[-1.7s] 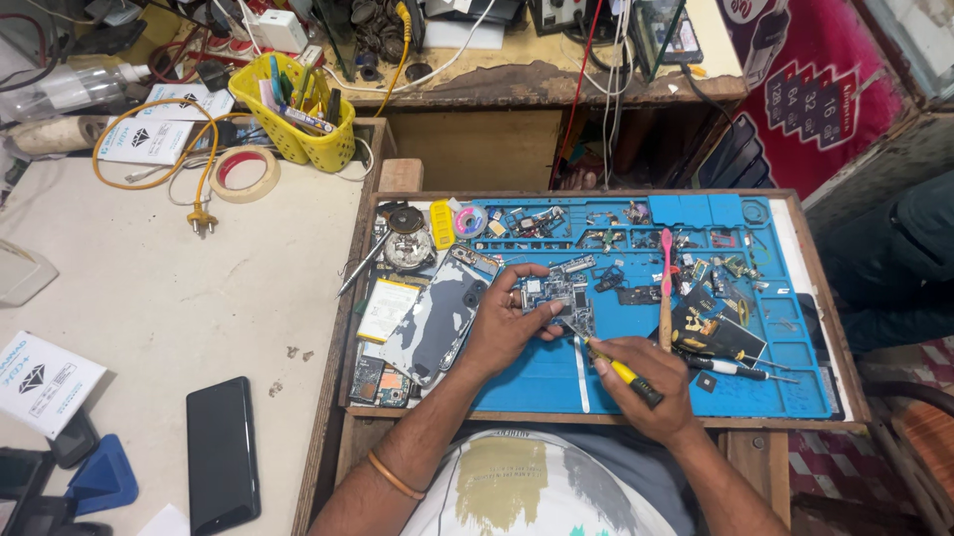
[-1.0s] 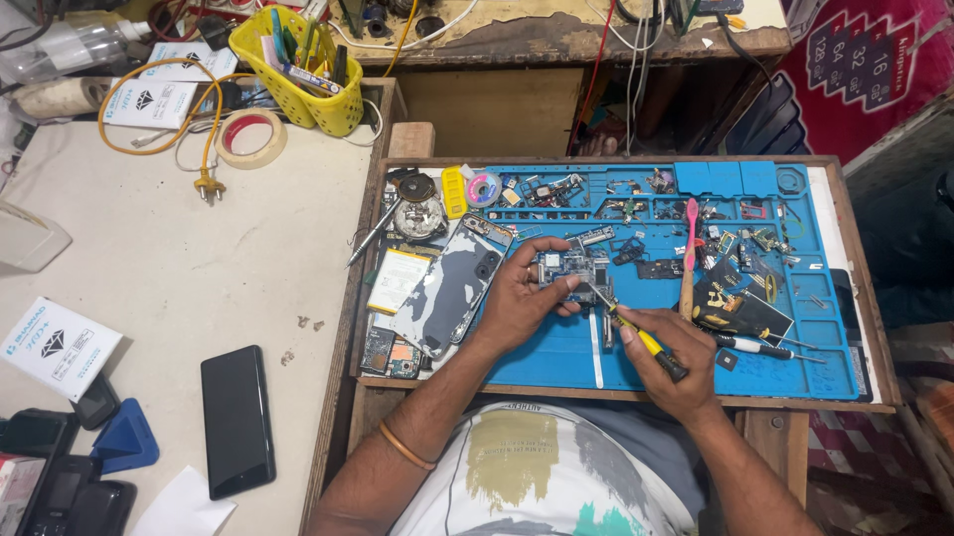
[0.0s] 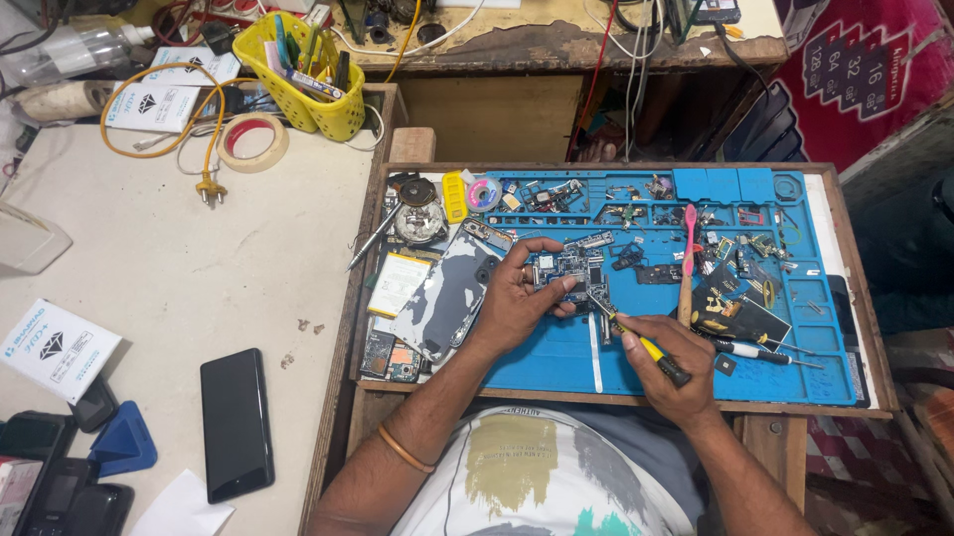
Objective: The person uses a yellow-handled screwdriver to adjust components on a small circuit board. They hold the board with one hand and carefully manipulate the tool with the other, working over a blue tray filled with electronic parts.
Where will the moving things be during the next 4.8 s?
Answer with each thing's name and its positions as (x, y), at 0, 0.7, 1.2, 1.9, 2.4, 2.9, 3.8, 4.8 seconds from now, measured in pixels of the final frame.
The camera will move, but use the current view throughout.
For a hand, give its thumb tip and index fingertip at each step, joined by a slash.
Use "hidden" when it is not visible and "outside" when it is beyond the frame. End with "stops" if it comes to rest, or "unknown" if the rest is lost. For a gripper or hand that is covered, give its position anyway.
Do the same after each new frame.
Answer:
small blue circuit board: (572, 277) (573, 277) (576, 278) (579, 280) (591, 284) (594, 289) (579, 281) (575, 264)
yellow and black handled screwdriver: (651, 350) (647, 352) (645, 352) (607, 369) (655, 360) (667, 351) (655, 348) (641, 350)
left hand: (569, 283)/(561, 248) (568, 280)/(561, 248) (564, 273)/(565, 246) (572, 282)/(573, 251) (584, 297)/(583, 259) (584, 300)/(585, 269) (575, 289)/(572, 260) (566, 279)/(560, 232)
right hand: (628, 338)/(623, 317) (624, 340)/(621, 319) (621, 337)/(620, 319) (591, 351)/(589, 336) (634, 338)/(631, 320) (644, 331)/(638, 315) (630, 335)/(628, 316) (620, 338)/(618, 316)

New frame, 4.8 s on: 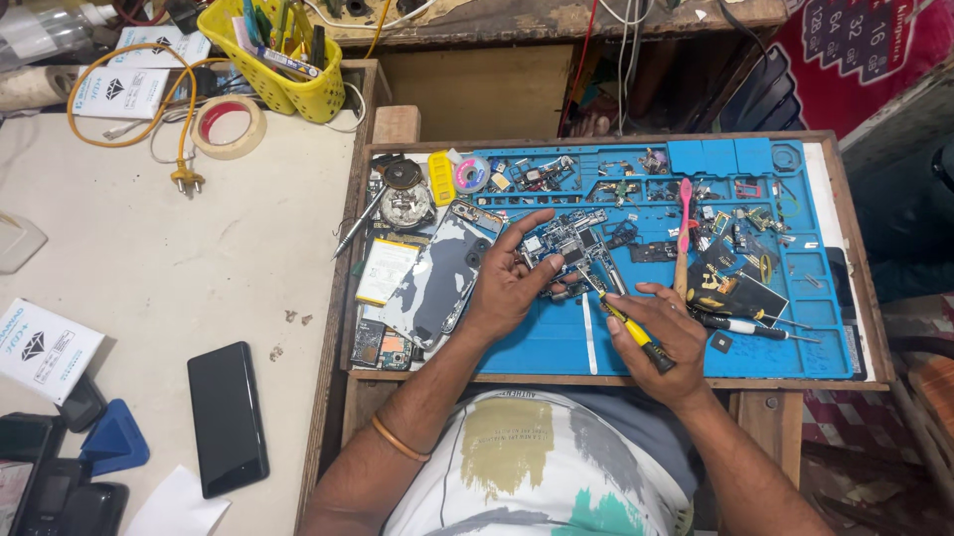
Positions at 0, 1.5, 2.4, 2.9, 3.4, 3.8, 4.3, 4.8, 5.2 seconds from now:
yellow and black handled screwdriver: (637, 332) (633, 335) (617, 333) (611, 334) (609, 335) (610, 334) (611, 334) stops
right hand: (615, 320)/(612, 298) (612, 319)/(611, 300) (599, 316)/(597, 297) (591, 318)/(591, 296) (591, 318)/(589, 297) (592, 319)/(588, 297) (593, 317)/(589, 295) (600, 316)/(597, 295) (600, 320)/(596, 301)

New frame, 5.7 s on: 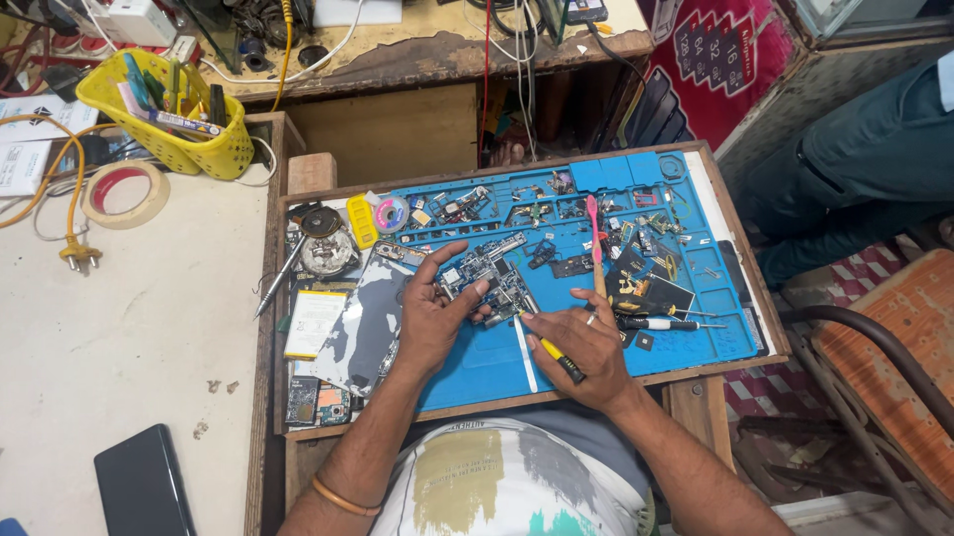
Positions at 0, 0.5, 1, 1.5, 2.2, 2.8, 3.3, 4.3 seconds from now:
yellow and black handled screwdriver: (552, 350) (554, 351) (553, 351) (552, 350) (560, 343) (552, 356) (562, 355) (575, 342)
left hand: (484, 286)/(468, 247) (480, 285)/(463, 259) (481, 289)/(477, 273) (481, 288)/(484, 283) (482, 293)/(486, 286) (481, 289)/(486, 279) (496, 308)/(492, 289) (499, 307)/(497, 288)
right hand: (532, 342)/(524, 320) (534, 343)/(526, 322) (534, 342)/(528, 320) (531, 343)/(525, 321) (539, 336)/(537, 311) (532, 346)/(527, 324) (538, 344)/(534, 325) (550, 335)/(543, 315)

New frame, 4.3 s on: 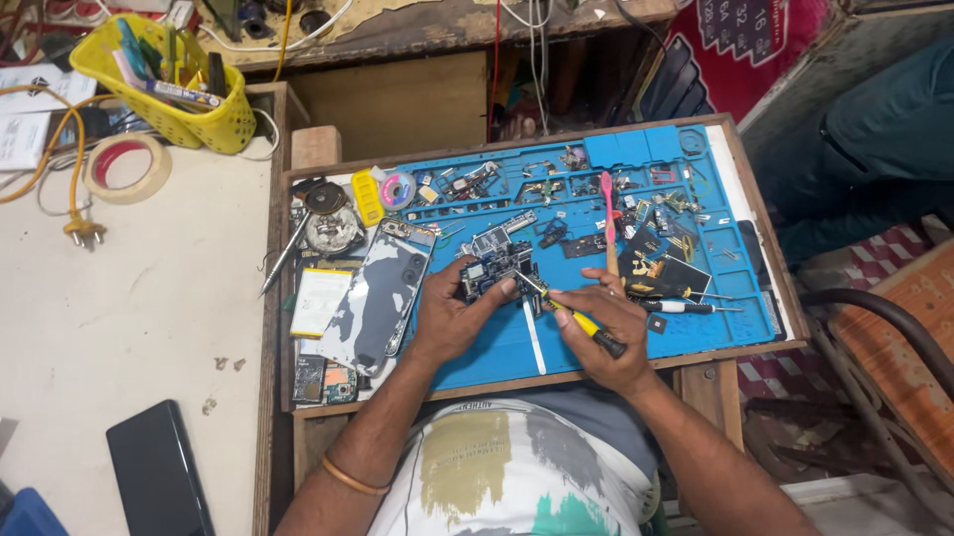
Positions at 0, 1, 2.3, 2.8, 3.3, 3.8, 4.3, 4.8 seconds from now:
yellow and black handled screwdriver: (586, 323) (574, 331) (558, 319) (576, 309) (584, 311) (585, 314) (590, 315) (593, 317)
left hand: (508, 287)/(506, 267) (487, 272)/(489, 268) (489, 268)/(467, 237) (509, 285)/(478, 230) (516, 291)/(472, 238) (515, 292)/(474, 230) (517, 295)/(478, 233) (521, 295)/(486, 234)
right hand: (560, 316)/(553, 295) (549, 320)/(545, 302) (524, 330)/(536, 303) (548, 308)/(554, 288) (557, 304)/(555, 291) (556, 306)/(556, 295) (561, 309)/(553, 300) (568, 312)/(552, 303)

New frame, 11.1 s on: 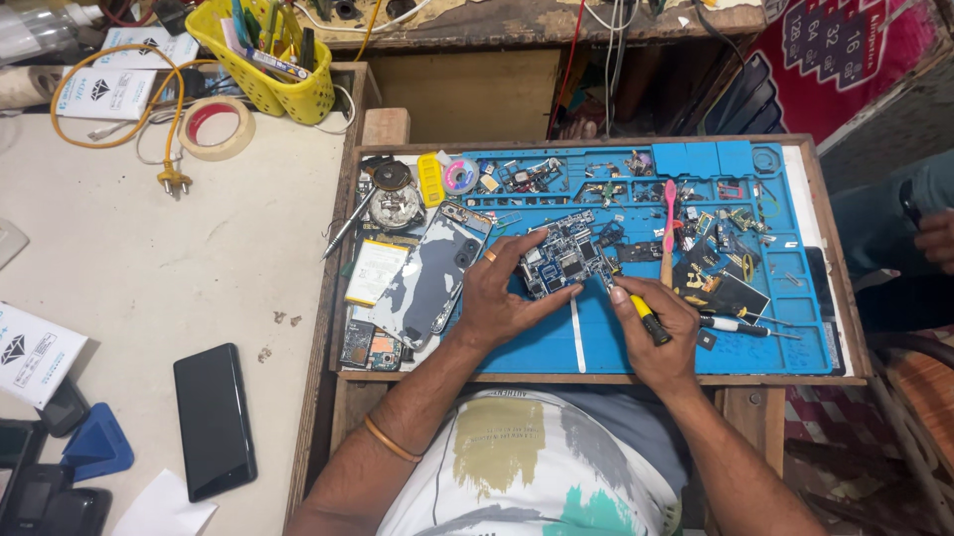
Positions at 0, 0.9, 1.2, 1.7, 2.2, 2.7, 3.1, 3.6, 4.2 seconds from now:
small blue circuit board: (562, 255) (554, 251) (560, 257) (570, 273) (568, 279) (567, 279) (588, 263) stops
yellow and black handled screwdriver: (641, 307) (645, 311) (639, 309) (630, 302) (618, 296) (621, 302) (639, 293) stops
left hand: (573, 294)/(543, 230) (568, 283)/(529, 224) (572, 294)/(540, 231) (573, 309)/(555, 242) (569, 317)/(558, 247) (569, 317)/(558, 242) (565, 305)/(553, 226) (563, 303)/(555, 231) (561, 300)/(547, 233)
right hand: (616, 294)/(617, 280) (608, 306)/(621, 283) (599, 314)/(619, 275) (586, 351)/(616, 262) (590, 375)/(609, 265) (588, 370)/(609, 270) (592, 355)/(629, 260) stops

